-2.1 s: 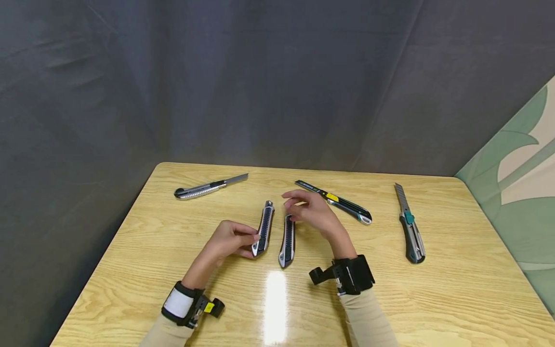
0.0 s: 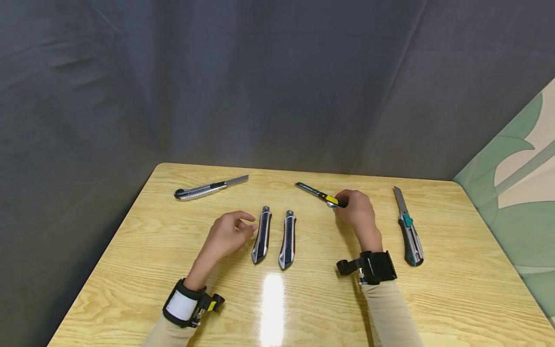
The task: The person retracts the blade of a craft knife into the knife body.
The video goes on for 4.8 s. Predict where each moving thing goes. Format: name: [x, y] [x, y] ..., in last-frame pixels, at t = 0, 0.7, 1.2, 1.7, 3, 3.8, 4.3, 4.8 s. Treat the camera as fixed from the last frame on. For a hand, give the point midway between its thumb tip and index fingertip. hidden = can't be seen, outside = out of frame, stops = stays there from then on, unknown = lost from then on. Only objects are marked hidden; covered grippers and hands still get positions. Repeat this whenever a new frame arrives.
black craft knife with yellow slider: [335, 201] [333, 199] [326, 192] [317, 194] [302, 198] stops
left hand: [263, 224] [266, 223] [271, 224] [282, 225] [306, 222] [302, 218] stops
right hand: [342, 204] [338, 201] [330, 194] [320, 191] [305, 195] [311, 186] [309, 187] [308, 189]

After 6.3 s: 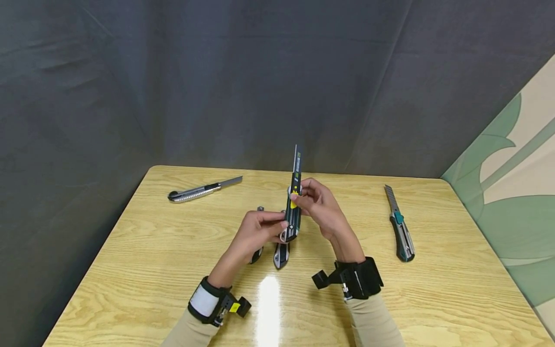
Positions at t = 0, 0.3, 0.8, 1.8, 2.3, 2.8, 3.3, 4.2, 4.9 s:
right hand: [299, 193] [298, 194] [296, 195] [295, 195] [296, 194] [295, 198] [296, 199] [295, 200] [294, 205]

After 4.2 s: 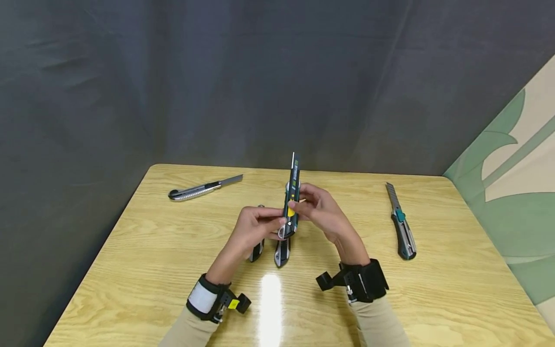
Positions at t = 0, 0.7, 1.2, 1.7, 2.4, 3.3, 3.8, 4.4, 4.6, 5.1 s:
black craft knife with yellow slider: [291, 202] [291, 202] [290, 202] [290, 203] [292, 204] [294, 206] [298, 210] [304, 224] [303, 228] [304, 232]
right hand: [295, 198] [295, 202] [293, 205] [292, 206] [289, 210] [293, 208] [304, 204] [310, 217] stops

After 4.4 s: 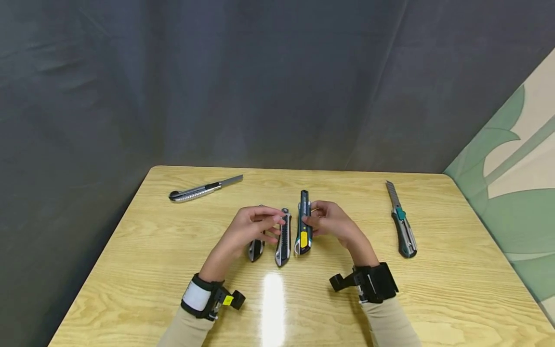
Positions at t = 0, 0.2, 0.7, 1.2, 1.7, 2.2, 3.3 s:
black craft knife with yellow slider: [304, 223] [303, 227] [304, 231] stops
right hand: [310, 216] [309, 220] [310, 221] [312, 223] [312, 223] [334, 210] [405, 214]

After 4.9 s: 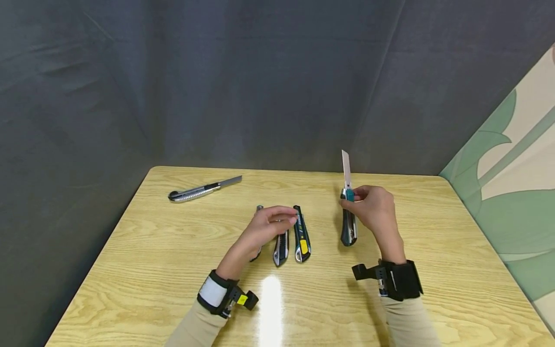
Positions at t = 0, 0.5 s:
silver and black craft knife with teal slider: [349, 202] [324, 194]
right hand: [353, 199] [329, 192]

